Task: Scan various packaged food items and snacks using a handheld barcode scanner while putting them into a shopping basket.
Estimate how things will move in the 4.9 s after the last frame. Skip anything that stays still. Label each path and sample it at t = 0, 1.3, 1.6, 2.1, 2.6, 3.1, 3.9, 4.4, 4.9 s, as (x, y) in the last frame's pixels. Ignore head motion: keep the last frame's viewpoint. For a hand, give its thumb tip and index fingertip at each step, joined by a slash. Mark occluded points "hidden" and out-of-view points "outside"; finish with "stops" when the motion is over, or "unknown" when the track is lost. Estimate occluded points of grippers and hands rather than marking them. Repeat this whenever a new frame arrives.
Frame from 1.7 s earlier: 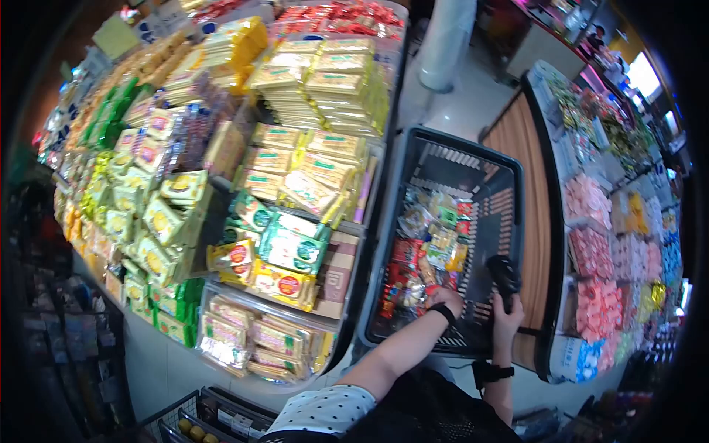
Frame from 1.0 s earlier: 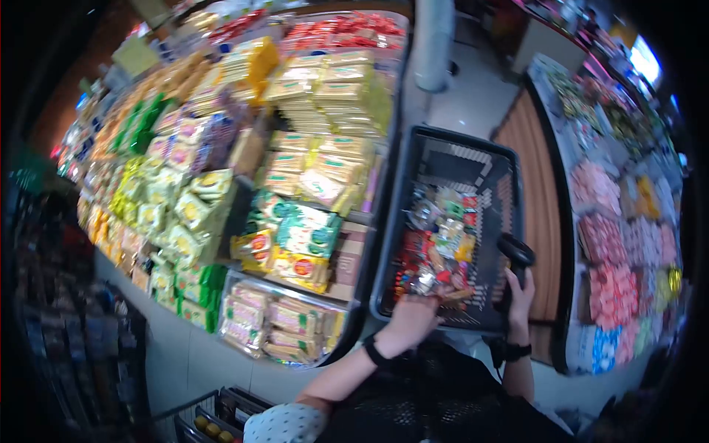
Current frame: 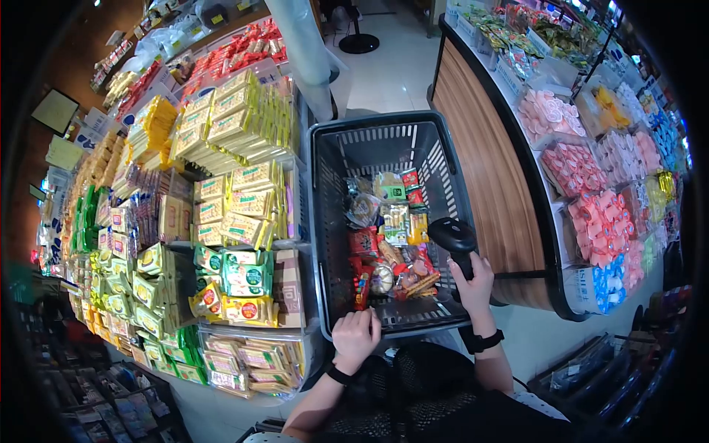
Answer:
dark gray shopping basket: (390, 224) (417, 109) (413, 109) (409, 90) (411, 54) (405, 51) (364, 6) (360, 5) (361, 1)
black handheld barcode scanner: (453, 237) (457, 129) (453, 126) (453, 103) (450, 63) (459, 53) (394, 1) stops
left hand: (373, 311)/(369, 318) (396, 170)/(393, 176) (391, 170)/(389, 176) (399, 142)/(395, 146) (414, 87)/(411, 91) (406, 89)/(403, 93) (365, 25)/(363, 30) (374, 19)/(363, 20) (393, 31)/(386, 37)
right hand: (452, 262)/(463, 252) (460, 144)/(470, 137) (457, 141)/(466, 132) (456, 115)/(466, 111) (454, 70)/(461, 67) (460, 62)/(467, 57) (395, 4)/(400, 7) (394, 3)/(395, 4) outside/(394, 1)

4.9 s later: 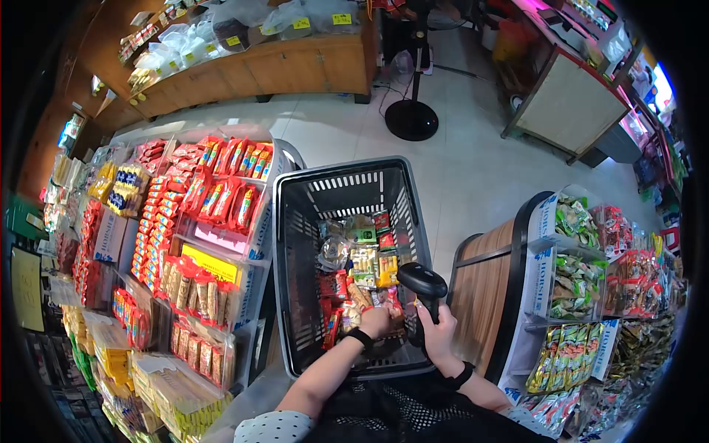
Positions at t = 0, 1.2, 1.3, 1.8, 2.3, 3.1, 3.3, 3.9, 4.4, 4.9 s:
dark gray shopping basket: (354, 269) (294, 330) (298, 333) (305, 336) (324, 303) (341, 276) (341, 277) (343, 279) (341, 281) (304, 312)
black handheld barcode scanner: (423, 284) (301, 359) (306, 358) (306, 354) (373, 325) (404, 297) (403, 300) (402, 301) (409, 305) (331, 365)
flat nut bar in red-edged wrapper: hidden (231, 347) (219, 358) (213, 374) (217, 366) stops
flat nut bar in red-edged wrapper: hidden hidden hidden hidden hidden (372, 334) (372, 334) (379, 332) (369, 327) (237, 335)
left hand: (400, 317)/(386, 312) (230, 366)/(209, 349) (214, 374)/(192, 365) (210, 389)/(193, 383) (223, 352)/(206, 341) (340, 314)/(334, 313) (358, 317)/(356, 317) (378, 331)/(375, 330) (360, 321)/(359, 315) (265, 349)/(257, 308)
right hand: (419, 306)/(426, 297) (315, 373)/(309, 373) (318, 370)/(314, 369) (317, 364)/(309, 359) (386, 343)/(382, 335) (405, 315)/(404, 308) (404, 317)/(404, 310) (400, 322)/(403, 310) (408, 323)/(408, 317) (329, 386)/(330, 374)

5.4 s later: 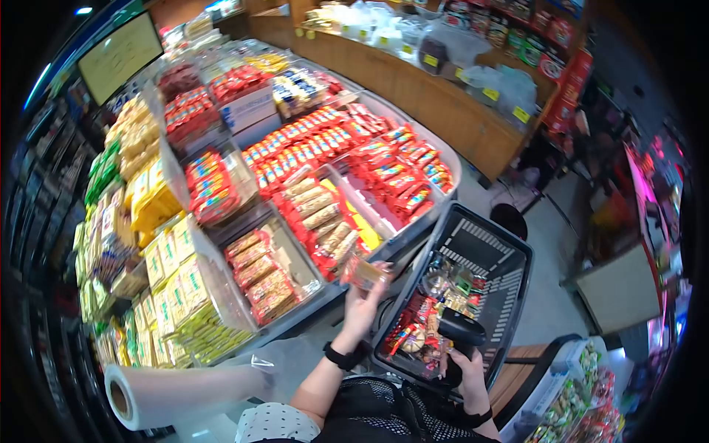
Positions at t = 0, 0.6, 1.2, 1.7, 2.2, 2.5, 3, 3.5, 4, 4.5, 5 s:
dark gray shopping basket: (454, 297) (448, 295) (458, 295) (468, 292) (466, 295) (466, 296) (471, 292) (471, 292) (472, 293) (474, 289) (478, 285)
black handheld barcode scanner: (461, 329) (463, 320) (501, 323) (512, 329) (510, 332) (511, 330) (485, 322) (490, 324) (519, 330) (513, 331) (515, 326)
flat nut bar in red-edged wrapper: (367, 274) (261, 280) (263, 266) stops
red wrapped snack bar: (399, 340) (399, 340) (399, 340) (422, 326) (449, 308) (467, 295) (451, 292) (450, 295) (401, 174) (393, 163) (388, 167)
left hand: (382, 278)/(377, 259) (259, 291)/(254, 273) (321, 263)/(320, 252) (432, 328)/(427, 325) (420, 323)/(416, 310) (478, 300)/(479, 288) (457, 294)/(459, 279) (456, 298)/(459, 283) (420, 187)/(416, 170) (412, 166)/(413, 152) (475, 309)/(466, 299)
right hand: (451, 349)/(448, 341) (453, 334)/(456, 327) (489, 332)/(490, 331) (503, 338)/(500, 338) (501, 342)/(498, 342) (504, 340)/(502, 341) (476, 339)/(480, 330) (480, 338)/(482, 331) (511, 339)/(509, 339) (505, 340)/(507, 337) (509, 335)/(509, 334)

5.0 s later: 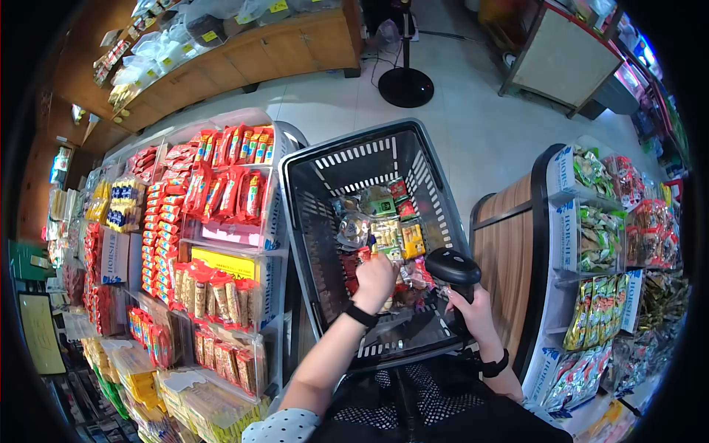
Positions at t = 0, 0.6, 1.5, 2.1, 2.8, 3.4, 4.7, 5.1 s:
dark gray shopping basket: (377, 241) (381, 240) (376, 260) (376, 260) (373, 260) (369, 255) (379, 258) (379, 258)
black handheld barcode scanner: (453, 268) (458, 270) (426, 338) (381, 354) (428, 329) (440, 304) (444, 285) (444, 284)
red wrapped snack bar: hidden (350, 272) (367, 262) (349, 284) (193, 195) (196, 202) (204, 196) (204, 196)
left hand: (400, 262)/(381, 260) (372, 284)/(355, 269) (338, 311)/(321, 282) (307, 330)/(314, 315) (177, 211)/(168, 211) (193, 215)/(176, 214) (393, 286)/(378, 279) (390, 292)/(366, 277)
right hand: (449, 290)/(451, 283) (455, 292)/(455, 284) (419, 362)/(424, 336) (387, 377)/(391, 348) (430, 354)/(442, 335) (436, 326)/(453, 300) (435, 305)/(443, 292) (435, 304)/(444, 291)

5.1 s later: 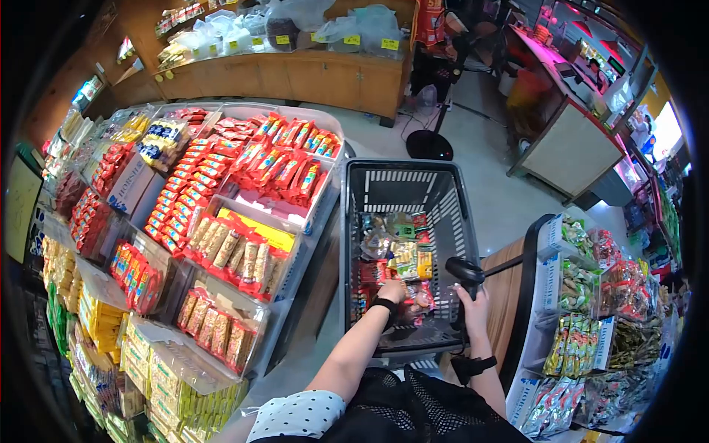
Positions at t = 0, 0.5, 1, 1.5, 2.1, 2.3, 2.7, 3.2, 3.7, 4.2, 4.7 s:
black handheld barcode scanner: (465, 272) (477, 280) (425, 321) (419, 313) (449, 301) (447, 300) (469, 268) (488, 266) (503, 259) (464, 294) (431, 304)
grain roll in clear red-ended wrapper: (390, 279) (373, 280) (363, 289) (254, 268) (209, 238) stops
grain roll in clear red-ended wrapper: hidden hidden hidden hidden hidden hidden hidden (402, 288) (418, 268) (388, 283) (300, 290)
left hand: (404, 293)/(384, 277) (403, 286)/(392, 265) (398, 283)/(377, 269) (279, 280)/(261, 271) (211, 250)/(203, 238) (215, 243)/(200, 233) (394, 265)/(379, 255) (420, 287)/(407, 282) (426, 263)/(414, 276) (413, 283)/(401, 261) (327, 284)/(318, 270)
right hand: (458, 287)/(463, 281) (472, 296)/(474, 285) (428, 343)/(425, 319) (420, 342)/(416, 322) (445, 329)/(446, 312) (442, 326)/(442, 308) (460, 289)/(461, 279) (482, 283)/(483, 275) (499, 274)/(497, 271) (466, 321)/(460, 302) (432, 332)/(431, 315)

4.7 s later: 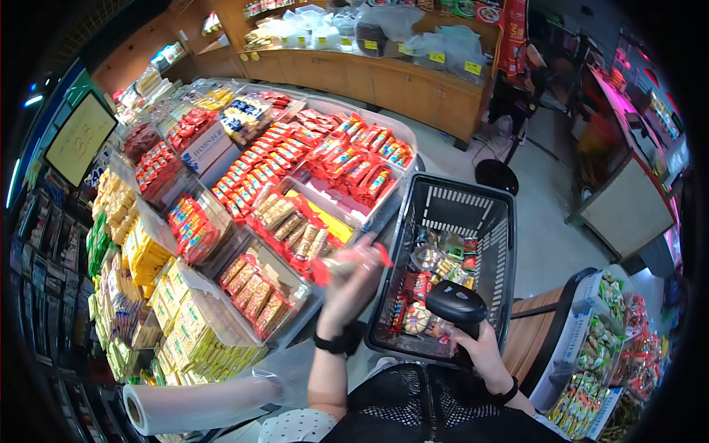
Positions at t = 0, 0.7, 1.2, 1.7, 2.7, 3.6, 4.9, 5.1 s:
dark gray shopping basket: (445, 269) (447, 265) (447, 265) (455, 264) (462, 262) (463, 259) (455, 236) (452, 244)
black handheld barcode scanner: (455, 306) (491, 295) (501, 286) (507, 293) (496, 296) (483, 300) (510, 290) (511, 292)
grain roll in clear red-ended wrapper: (350, 262) (270, 201) stops
red wrapped snack bar: (398, 313) (398, 313) (398, 313) hidden hidden (449, 279) (346, 145) (337, 145)
left hand: (373, 262)/(370, 250) (272, 207)/(264, 204) (317, 180)/(314, 172) (423, 292)/(417, 291) (420, 293)/(418, 293) (442, 290)/(440, 273) (362, 152)/(353, 136) (356, 153)/(347, 133)
right hand: (450, 330)/(453, 315) (479, 314)/(482, 305) (493, 299)/(496, 295) (505, 306)/(503, 304) (500, 309)/(495, 307) (479, 323)/(480, 309) (499, 300)/(502, 298) (500, 302)/(503, 299)

